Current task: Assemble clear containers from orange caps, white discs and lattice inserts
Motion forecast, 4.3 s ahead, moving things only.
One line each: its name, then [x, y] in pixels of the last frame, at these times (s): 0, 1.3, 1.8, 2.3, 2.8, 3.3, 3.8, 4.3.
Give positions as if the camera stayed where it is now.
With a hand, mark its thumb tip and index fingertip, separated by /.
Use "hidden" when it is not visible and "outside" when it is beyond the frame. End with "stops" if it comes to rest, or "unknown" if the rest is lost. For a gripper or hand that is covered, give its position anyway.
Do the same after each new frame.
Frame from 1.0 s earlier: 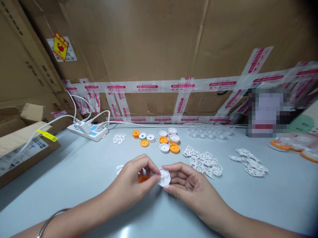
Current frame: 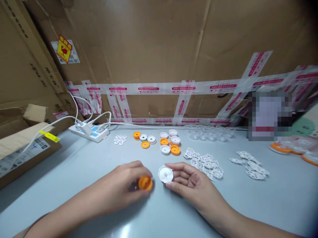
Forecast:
white round disc base: [165, 175] [169, 181] [170, 185] [170, 186] [155, 183] hidden hidden hidden
orange cap: [145, 183] [162, 181] [163, 185] [165, 188] [154, 177] [155, 170] stops
small white insert stem: hidden hidden hidden hidden hidden hidden [194, 149] [165, 180]
left hand: [147, 190]/[154, 184] [158, 186]/[169, 177] [161, 186]/[168, 180] [164, 192]/[171, 183] [154, 184]/[164, 170] [157, 180]/[160, 156] [156, 171]/[159, 155] [166, 186]/[170, 182]
right hand: [164, 184]/[164, 168] [162, 192]/[164, 176] [163, 195]/[164, 182] [165, 197]/[163, 182] [167, 180]/[173, 169] [193, 146]/[193, 148] [193, 145]/[195, 148] [166, 180]/[172, 185]

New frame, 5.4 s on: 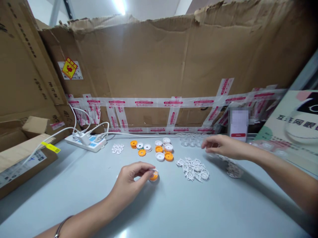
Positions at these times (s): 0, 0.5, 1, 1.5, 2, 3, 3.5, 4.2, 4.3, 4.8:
small white insert stem: [155, 171] [151, 167] [149, 168] [150, 178] [152, 182] [153, 182] [151, 180] [154, 176] [154, 176] [154, 179]
white lattice insert: hidden [177, 159] [163, 174] [156, 181] [157, 183] [159, 183] [157, 181] [159, 176] [159, 176] [158, 179]
left hand: [153, 172]/[156, 172] [149, 167]/[151, 166] [150, 169]/[146, 173] [150, 178]/[153, 172] [153, 185]/[161, 182] [154, 183]/[161, 181] [154, 182]/[159, 181] [154, 182]/[155, 174] [154, 180]/[155, 176] [152, 180]/[154, 182]
right hand: [204, 151]/[203, 151] [177, 160]/[175, 150] [161, 174]/[165, 171] [156, 182]/[153, 173] [158, 184]/[156, 180] [158, 181]/[156, 179] [157, 180]/[157, 180] [161, 176]/[160, 175] [161, 176]/[160, 174] [158, 178]/[159, 179]

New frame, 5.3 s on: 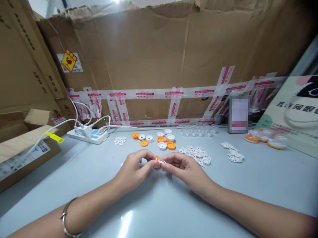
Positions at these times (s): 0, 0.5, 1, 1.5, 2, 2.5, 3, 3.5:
white lattice insert: [162, 162] [160, 160] [161, 162] [161, 163] [161, 162] [162, 165] [163, 166] [163, 169]
white lattice insert: hidden hidden hidden hidden [190, 144] [172, 157] [167, 163] [165, 166]
right hand: [162, 165]/[161, 162] [180, 138]/[180, 146] [191, 149]/[188, 149] [188, 150]/[188, 150] [184, 147]/[189, 144] [169, 162]/[166, 156] [168, 167]/[165, 161] [166, 171]/[160, 164]

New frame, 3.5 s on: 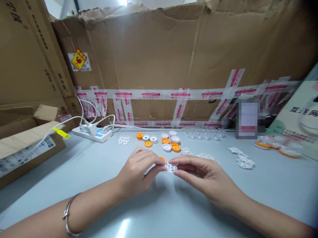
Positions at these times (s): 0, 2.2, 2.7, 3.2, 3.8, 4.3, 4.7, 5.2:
orange cap: [162, 161] [162, 161] [162, 161] [162, 161] [162, 161] [162, 161] [162, 161] [170, 172]
small white insert stem: [166, 167] [164, 171] [162, 174] [159, 179] [160, 175] [162, 179] [170, 160] [171, 169]
white lattice insert: [170, 170] [169, 176] [168, 178] [165, 182] [165, 176] [167, 179] [175, 159] [172, 164]
white lattice insert: [172, 167] [170, 174] [168, 176] [165, 180] [166, 174] [168, 177] [175, 157] [173, 163]
right hand: [174, 172]/[167, 165] [169, 176]/[166, 171] [166, 183]/[164, 172] [164, 188]/[165, 179] [165, 178]/[165, 168] [165, 184]/[168, 174] [174, 156]/[170, 153] [174, 165]/[170, 164]

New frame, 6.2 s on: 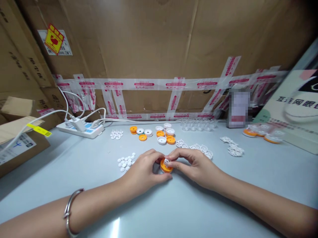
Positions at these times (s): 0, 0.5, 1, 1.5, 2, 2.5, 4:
white round disc base: hidden hidden hidden hidden [185, 205] [189, 217] [187, 223]
orange cap: [166, 167] [165, 168] [179, 190] [200, 218] [191, 202] [194, 214] [193, 220]
white lattice insert: [167, 162] [167, 163] [181, 181] [199, 204] [193, 189] [196, 203] [194, 203]
white lattice insert: [167, 161] [167, 164] [181, 182] [199, 206] [193, 191] [196, 205] [194, 204]
clear plastic container cup: hidden hidden hidden [218, 124] [214, 116] [222, 203] [213, 233]
left hand: [171, 175]/[169, 165] [171, 179]/[168, 167] [197, 212]/[183, 185] outside/[192, 212] [209, 221]/[189, 190] [212, 234]/[194, 209] outside/[194, 219]
right hand: [168, 164]/[167, 165] [189, 136]/[186, 132] [216, 122]/[215, 118] [214, 122]/[215, 119] [219, 114]/[217, 106] [242, 209]/[211, 177] outside/[221, 221]

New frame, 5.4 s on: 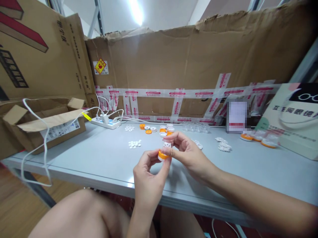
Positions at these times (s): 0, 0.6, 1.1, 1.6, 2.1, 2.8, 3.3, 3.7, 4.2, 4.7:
orange cap: [163, 155] [162, 153] [159, 153] [160, 153] [161, 154] [163, 153] [163, 155] [165, 155] [267, 138] [258, 141]
white lattice insert: [167, 145] [162, 142] [159, 142] [160, 142] [161, 143] [163, 143] [165, 145] [171, 148] hidden hidden
white lattice insert: [167, 145] [162, 143] [159, 143] [160, 143] [161, 144] [163, 143] [165, 146] [171, 148] hidden hidden
clear plastic container cup: [167, 143] [162, 143] [159, 143] [160, 143] [161, 144] [163, 143] [165, 145] [171, 148] [268, 131] [260, 134]
left hand: [169, 158]/[164, 153] [165, 156]/[160, 153] [163, 155]/[157, 152] [163, 155]/[158, 153] [164, 156]/[160, 154] [166, 156]/[161, 152] [168, 158]/[162, 151] [170, 158]/[161, 147] [166, 157]/[163, 151] [165, 158]/[164, 152]
right hand: [161, 150]/[165, 141] [171, 139]/[165, 134] [179, 128]/[169, 128] [182, 125]/[177, 125] [175, 129]/[171, 124] [164, 145]/[159, 142] [163, 150]/[162, 147] [168, 151]/[166, 146] [258, 128]/[263, 131] [253, 131]/[253, 130]

